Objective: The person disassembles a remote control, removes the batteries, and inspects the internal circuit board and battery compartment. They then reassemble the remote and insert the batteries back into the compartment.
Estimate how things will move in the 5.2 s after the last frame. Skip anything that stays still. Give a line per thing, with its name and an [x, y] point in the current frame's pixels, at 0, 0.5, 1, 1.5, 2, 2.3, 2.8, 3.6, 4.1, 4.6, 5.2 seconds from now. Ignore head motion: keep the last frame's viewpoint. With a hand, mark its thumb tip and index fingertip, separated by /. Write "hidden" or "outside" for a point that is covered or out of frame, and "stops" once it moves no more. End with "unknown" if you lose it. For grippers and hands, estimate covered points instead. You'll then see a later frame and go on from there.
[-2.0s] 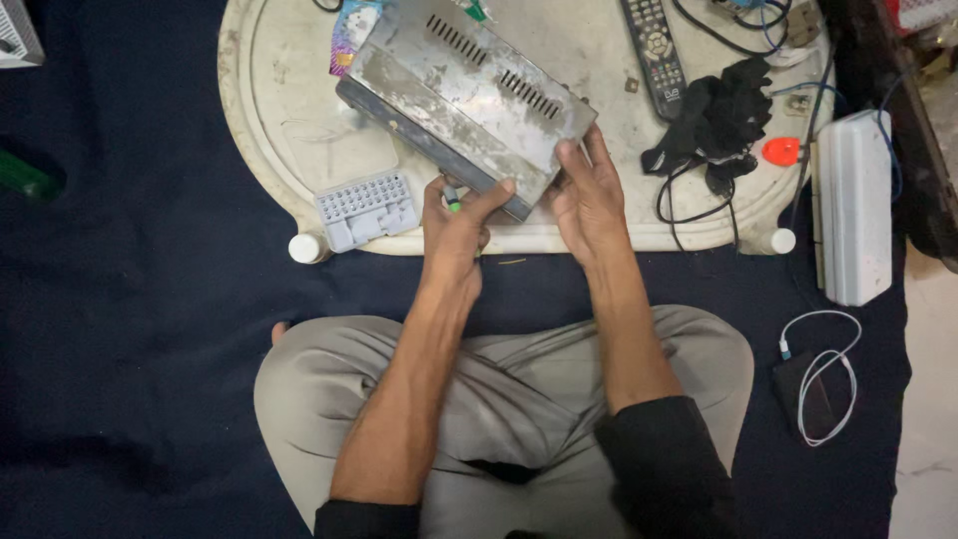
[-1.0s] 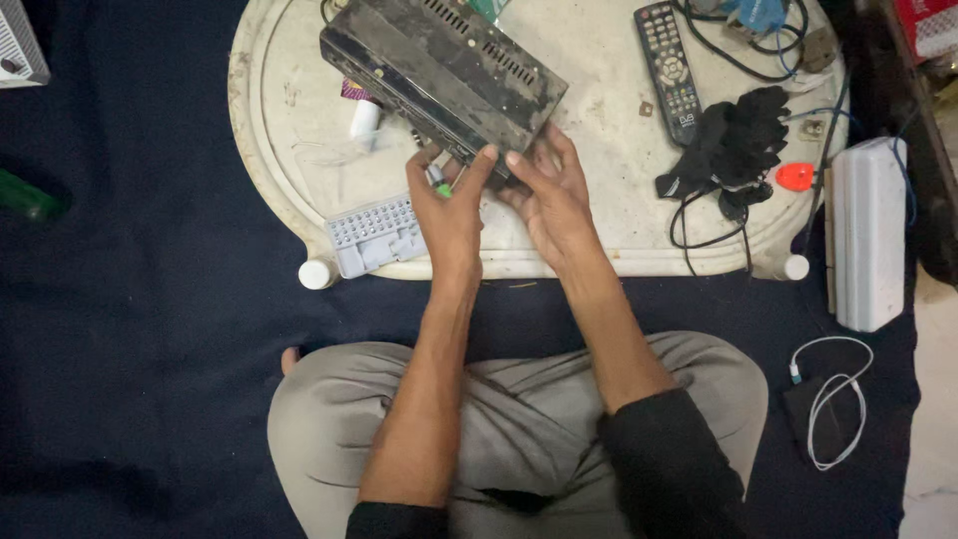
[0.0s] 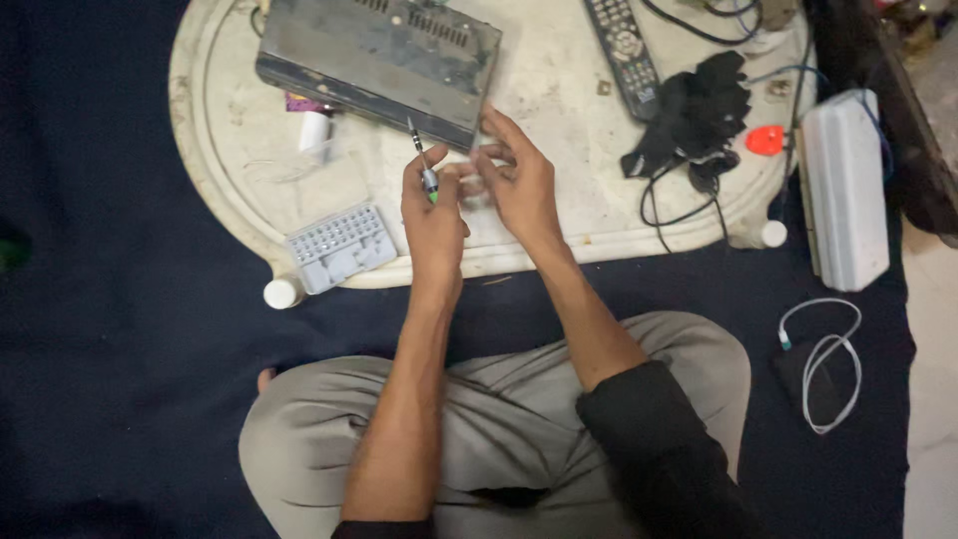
green-handled screwdriver: [428, 177] [520, 174] [570, 162] [569, 162] [525, 162] [496, 192] [477, 267] [514, 256] [505, 238] [495, 238] [502, 255]
black remote control: [623, 45] [623, 45] [623, 45] [618, 51] [570, 108] [538, 147] [554, 190] [583, 187] [594, 172] [580, 171] [584, 180]
left hand: [452, 172]/[446, 151] [534, 178]/[537, 155] [580, 169]/[575, 135] [576, 171]/[574, 144] [539, 154]/[536, 150] [514, 190]/[511, 182] [510, 270]/[508, 224] [527, 269]/[546, 217] [508, 246]/[537, 202] [517, 244]/[535, 207] [545, 264]/[544, 235]
right hand: [476, 157]/[486, 100] [543, 165]/[568, 116] [618, 124]/[664, 75] [607, 128]/[631, 104] [559, 169]/[621, 115] [513, 225]/[553, 163] [493, 314]/[584, 198] [621, 240]/[548, 220] [644, 218]/[553, 208] [636, 225]/[536, 195] [642, 236]/[543, 211]

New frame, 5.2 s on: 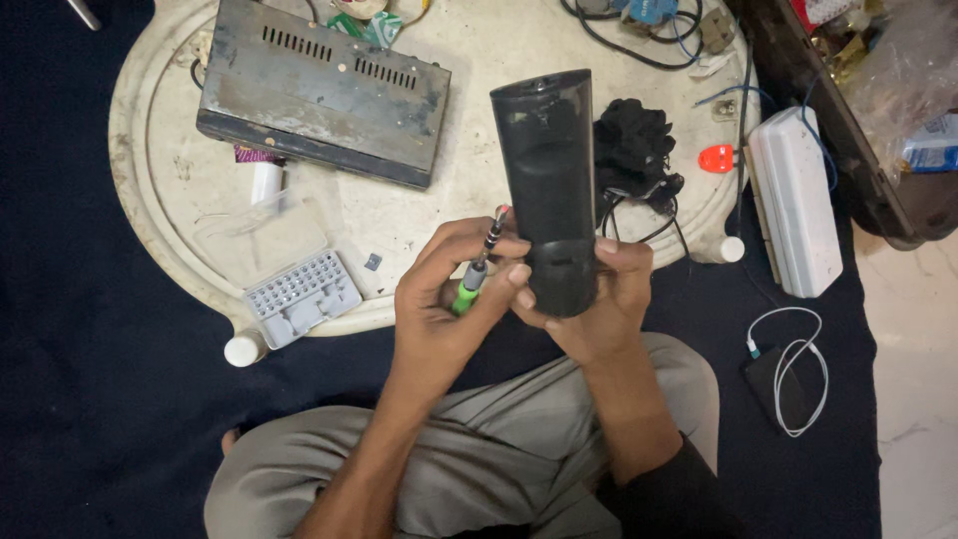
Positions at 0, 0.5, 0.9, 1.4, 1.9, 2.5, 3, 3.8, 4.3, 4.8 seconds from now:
green-handled screwdriver: [476, 271] [468, 258] [468, 257] [469, 241] [435, 242] [391, 222] [365, 217] [363, 257] stops
black remote control: [551, 192] [536, 192] [566, 178] [522, 180] [531, 191] [492, 203] [497, 198] [554, 180] [555, 178] [534, 186]
black battery cover: [563, 283] [536, 260] [520, 248] hidden hidden hidden hidden hidden hidden hidden
left hand: [520, 273]/[517, 245] [510, 253]/[505, 207] [498, 254]/[498, 213] [471, 245]/[477, 206] [441, 246]/[431, 222] [396, 250]/[384, 240] [415, 227]/[405, 220] [502, 288]/[504, 248] [511, 305]/[499, 238] [513, 310]/[491, 228]
right hand: [613, 238]/[517, 219] [582, 210]/[507, 203] [569, 222]/[535, 175] [496, 248]/[550, 190] [496, 242]/[542, 190] [512, 228]/[499, 191] [519, 229]/[508, 192] [544, 225]/[532, 164] [546, 231]/[529, 156] [526, 246]/[515, 163]

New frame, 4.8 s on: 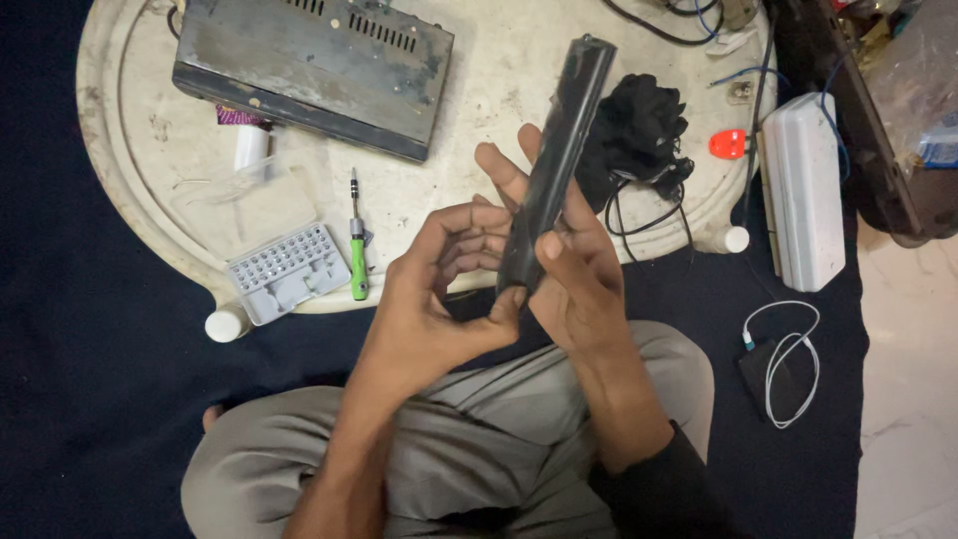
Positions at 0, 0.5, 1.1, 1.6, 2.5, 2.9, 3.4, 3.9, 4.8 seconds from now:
black remote control: [554, 168] [549, 168] [557, 153] [552, 151] [514, 172] [530, 161] [510, 160] [515, 169] [499, 172]
black battery cover: hidden [509, 261] [521, 246] [538, 249] [530, 260] [542, 256] [528, 260] [538, 259] [515, 246]
left hand: [521, 301]/[502, 211] [541, 297]/[495, 202] [543, 275]/[502, 205] [541, 275]/[515, 220] [513, 241]/[502, 215] [514, 247]/[506, 217] [551, 265]/[511, 223] [519, 242]/[509, 218] [516, 242]/[496, 220]
right hand: [544, 235]/[531, 139] [549, 240]/[515, 147] [577, 212]/[523, 149] [592, 207]/[524, 162] [563, 211]/[517, 217] [584, 201]/[500, 191] [566, 211]/[520, 210] [569, 220]/[534, 233] [538, 216]/[519, 245]

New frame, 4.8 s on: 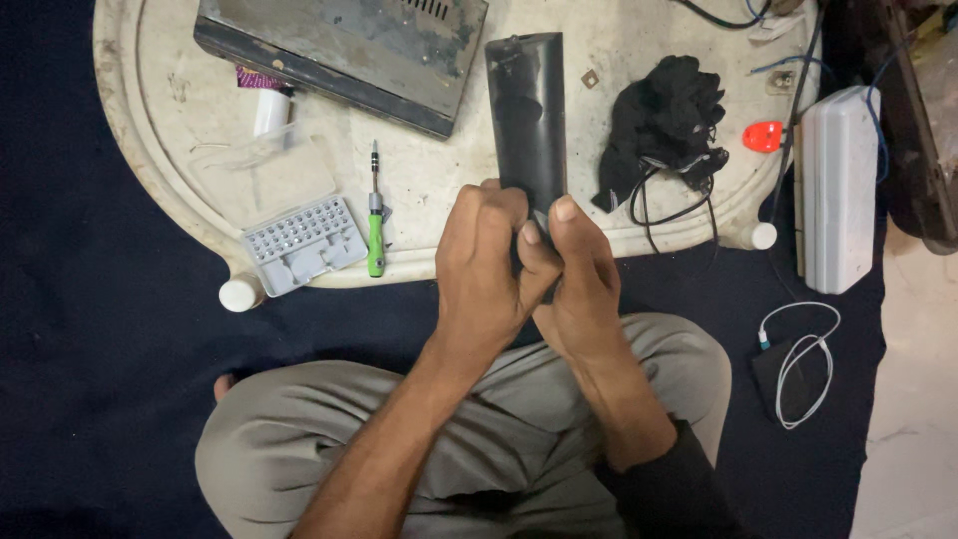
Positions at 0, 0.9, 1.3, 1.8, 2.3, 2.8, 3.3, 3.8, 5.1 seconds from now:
black remote control: [530, 153] [576, 146] [572, 144] [583, 141] [592, 133] [599, 132] [602, 121] [607, 122] [573, 126]
black battery cover: [540, 234] [520, 228] [506, 229] [489, 221] [488, 218] [502, 206] [527, 205] [552, 205] [551, 217]
left hand: [543, 230]/[524, 205] [546, 232]/[508, 213] [491, 200]/[497, 171] [447, 174]/[514, 145] [443, 176]/[514, 140] [523, 200]/[506, 166] [569, 224]/[564, 174] [564, 238]/[557, 156] [550, 230]/[557, 170]
right hand: [566, 202]/[543, 232] [622, 176]/[541, 164] [615, 167]/[545, 132] [630, 158]/[556, 128] [628, 169]/[548, 150] [628, 173]/[560, 143] [622, 178]/[569, 126] [635, 160]/[582, 114] [613, 161]/[561, 131]

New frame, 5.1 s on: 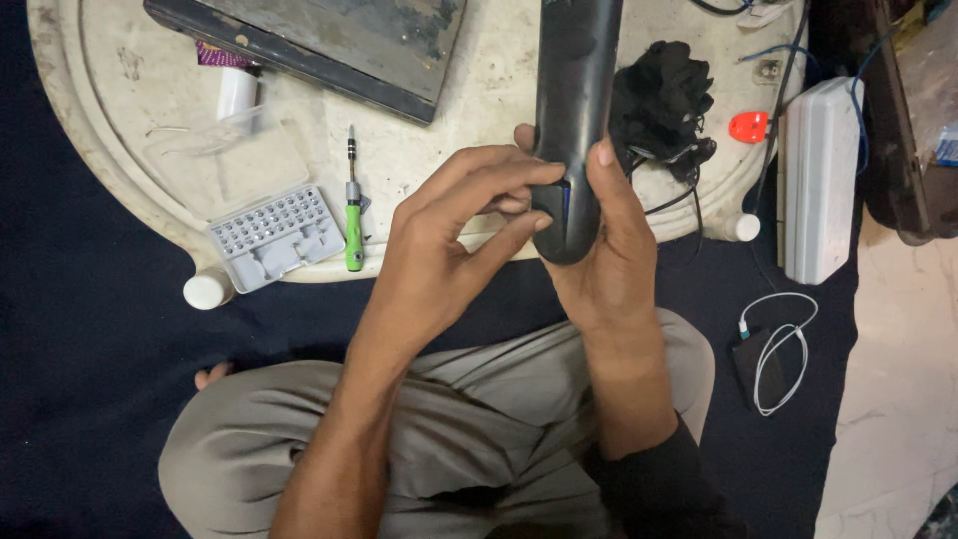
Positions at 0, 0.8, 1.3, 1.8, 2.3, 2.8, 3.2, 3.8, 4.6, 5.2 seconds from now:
black remote control: [573, 114] [525, 124] [566, 115] [573, 107] [518, 155] [556, 218] [560, 224] [571, 210] [538, 208] [536, 200]
left hand: [548, 226]/[556, 163] [521, 211]/[510, 190] [551, 207]/[532, 152] [556, 225]/[533, 133] [537, 221]/[492, 104] [573, 275]/[572, 172] [577, 269]/[564, 201] [567, 241]/[548, 193] [531, 219]/[515, 194] [528, 215]/[526, 194]
right hand: [613, 152]/[558, 118] [560, 174]/[523, 127] [611, 159]/[564, 108] [578, 174]/[569, 103] [522, 242]/[515, 168] [523, 258]/[562, 162] [520, 271]/[554, 170] [527, 233]/[560, 159] [484, 231]/[529, 132] [547, 217]/[519, 132]

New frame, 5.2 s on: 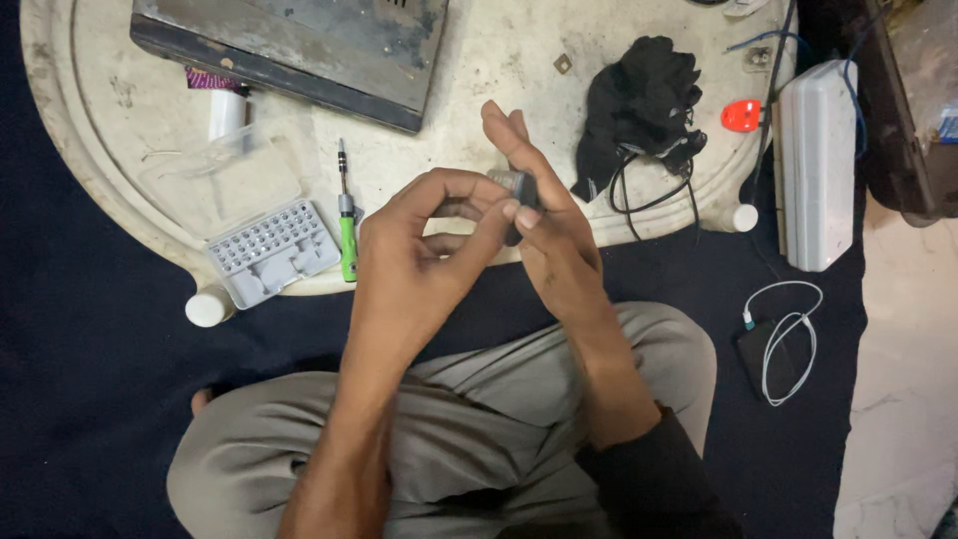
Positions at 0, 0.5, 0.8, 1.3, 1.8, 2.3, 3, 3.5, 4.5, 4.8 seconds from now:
black remote control: [513, 199] [534, 196] [529, 192] [524, 188] [516, 188] [526, 187] [527, 203] [512, 209] [502, 203] [504, 207]
left hand: [505, 214]/[503, 194] [527, 224]/[520, 181] [528, 225]/[516, 169] [518, 200]/[511, 156] [514, 208]/[501, 165] [517, 203]/[516, 149] [532, 253]/[543, 179] [530, 238]/[512, 205] [521, 236]/[503, 206] [515, 231]/[499, 212]
right hand: [523, 215]/[495, 133] [552, 206]/[508, 128] [540, 211]/[509, 134] [543, 197]/[514, 122] [525, 205]/[506, 148] [529, 202]/[524, 150] [532, 226]/[546, 189] [528, 231]/[546, 193] [529, 218]/[541, 187] [523, 221]/[545, 188]

